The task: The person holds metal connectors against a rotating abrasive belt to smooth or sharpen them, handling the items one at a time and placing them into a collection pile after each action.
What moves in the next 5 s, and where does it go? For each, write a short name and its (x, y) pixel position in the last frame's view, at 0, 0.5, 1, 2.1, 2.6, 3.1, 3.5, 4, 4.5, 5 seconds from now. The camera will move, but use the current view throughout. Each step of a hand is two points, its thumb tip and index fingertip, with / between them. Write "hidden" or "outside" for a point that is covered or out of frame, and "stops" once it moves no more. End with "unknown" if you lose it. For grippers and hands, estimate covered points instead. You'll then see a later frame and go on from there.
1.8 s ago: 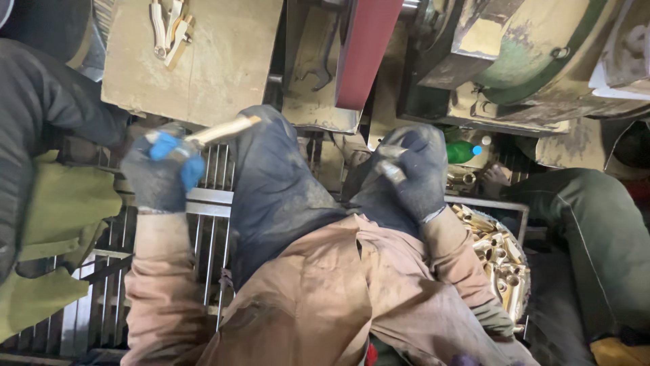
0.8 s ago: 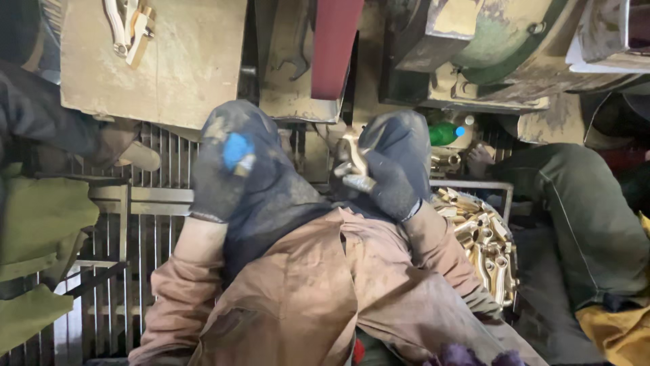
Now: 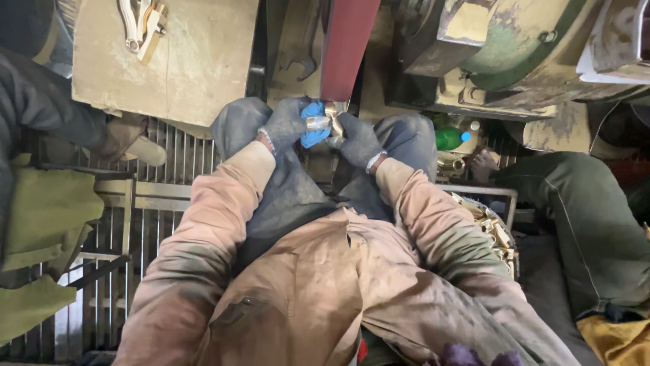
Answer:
curved brass connector: (334, 122) (329, 137) (335, 129) (345, 110) (342, 108) (342, 109) (337, 109) (339, 111) (326, 106) (325, 106)
left hand: (327, 124)/(325, 116) (326, 119)/(328, 115) (326, 118)/(330, 113) (324, 112)/(328, 112) (326, 114)/(331, 114) (324, 111)/(328, 118) (319, 114)/(320, 108) (312, 117)/(315, 107) (305, 105)/(306, 92) (304, 99)/(302, 96)
right hand: (329, 141)/(337, 122) (327, 137)/(316, 138) (332, 149)/(336, 135) (362, 128)/(364, 110) (359, 111)/(357, 97) (351, 96)/(348, 95) (350, 103)/(346, 95) (348, 120)/(347, 98) (338, 123)/(340, 109) (339, 120)/(339, 114)

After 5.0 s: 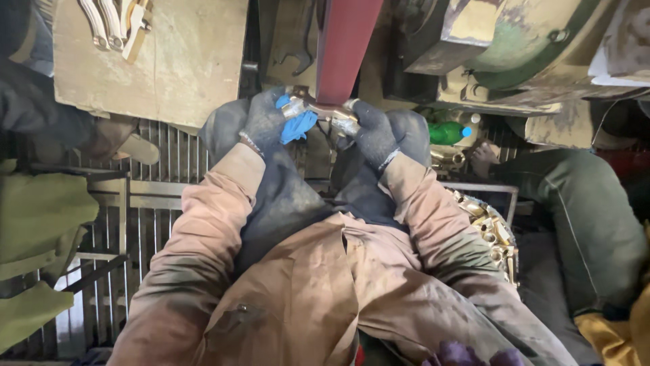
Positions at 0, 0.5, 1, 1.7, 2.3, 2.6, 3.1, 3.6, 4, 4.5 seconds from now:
curved brass connector: (324, 110) (321, 113) (320, 108) (338, 144) (516, 261) (524, 306) (508, 305) hidden hidden hidden
left hand: (302, 103)/(300, 99) (301, 98)/(301, 104) (299, 109)/(299, 92) (307, 143)/(313, 122) (326, 150)/(323, 137) (330, 152)/(329, 140) (329, 158)/(328, 145) (327, 158)/(328, 144) (314, 150)/(319, 136) (274, 158)/(254, 135)
right hand: (338, 123)/(338, 117) (340, 114)/(335, 116) (333, 127)/(340, 110) (352, 169)/(354, 140) (528, 280)/(533, 266) (536, 330)/(545, 321) (515, 319)/(512, 306) (502, 301)/(506, 295) (524, 291)/(523, 285) (488, 235)/(487, 221)

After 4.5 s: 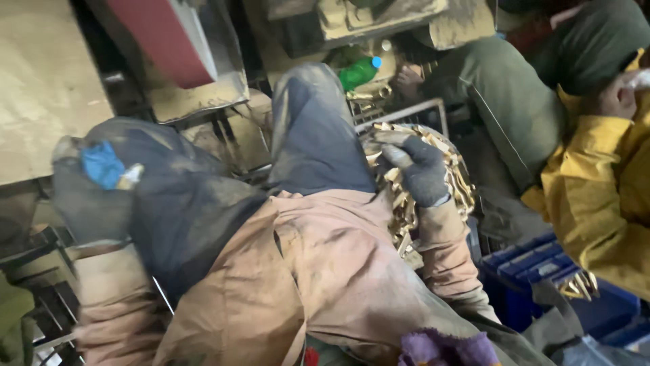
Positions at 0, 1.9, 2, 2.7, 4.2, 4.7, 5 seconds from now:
curved brass connector: hidden hidden (117, 173) (270, 141) (196, 120) (197, 108) (194, 105)
right hand: (387, 149)/(382, 136) (258, 159)/(250, 145) (253, 165)/(241, 144) (282, 164)/(264, 156) (207, 135)/(205, 128) (214, 123)/(212, 112) (212, 120)/(211, 110)

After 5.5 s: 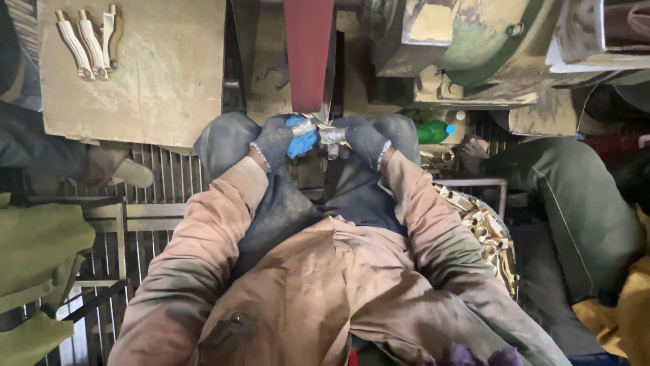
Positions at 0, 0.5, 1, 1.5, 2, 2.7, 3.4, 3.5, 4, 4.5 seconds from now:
curved brass connector: (323, 126) (325, 117) (321, 117) (315, 115) (310, 119) (302, 122) (302, 122) (302, 121) (299, 117) (301, 125)
left hand: (307, 126)/(313, 128) (310, 127)/(311, 133) (305, 124)/(312, 124) (298, 127)/(300, 118) (293, 123)/(298, 122) (281, 108)/(280, 109) (282, 105)/(282, 113) (280, 103)/(281, 112) (279, 118)/(278, 104) (283, 126)/(284, 115)
right hand: (323, 136)/(322, 142) (340, 115)/(337, 113) (338, 115)/(335, 103) (326, 119)/(322, 99) (331, 114)/(325, 110) (314, 130)/(313, 127) (324, 123)/(318, 123) (324, 123)/(318, 121) (315, 132)/(319, 117) (314, 141)/(314, 135)

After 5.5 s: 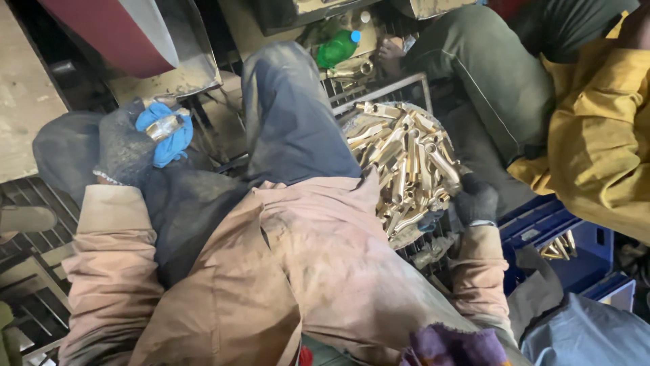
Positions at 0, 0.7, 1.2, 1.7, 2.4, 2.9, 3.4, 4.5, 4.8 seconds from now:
curved brass connector: hidden hidden outside outside outside (3, 134) outside (125, 188) (175, 108)
left hand: (176, 120)/(172, 103) (164, 116)/(155, 99) outside outside outside outside (1, 139)/outside (111, 185)/(79, 176) (78, 209)/outside
right hand: (450, 182)/(459, 171) (452, 166)/(458, 151) (254, 111)/(243, 93) (198, 130)/(185, 113) (199, 133)/(194, 117) (197, 131)/(185, 112) (197, 132)/(189, 117) (165, 179)/(150, 169) (192, 141)/(181, 121)

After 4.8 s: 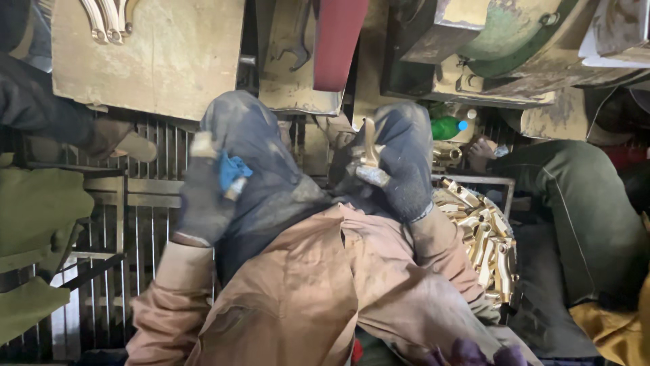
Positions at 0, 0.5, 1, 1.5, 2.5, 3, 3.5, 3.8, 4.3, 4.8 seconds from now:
curved brass connector: (370, 145) (375, 148) (330, 160) (326, 114) (328, 124) (329, 109) (339, 101) (335, 98) (334, 97) (332, 94)
left hand: (240, 176)/(214, 139) (237, 173)/(213, 136) (320, 164)/(316, 132) (318, 117)/(317, 106) (317, 109)/(322, 105) (318, 106)/(322, 107) (314, 106)/(321, 101) (316, 105)/(321, 97) (309, 106)/(315, 101) (310, 111)/(300, 94)
right hand: (354, 169)/(352, 152) (377, 164)/(363, 150) (327, 183)/(326, 159) (319, 133)/(329, 119) (324, 139)/(323, 131) (334, 125)/(340, 113) (352, 124)/(355, 103) (352, 98)/(347, 96) (347, 97)/(346, 82) (341, 100)/(341, 78)

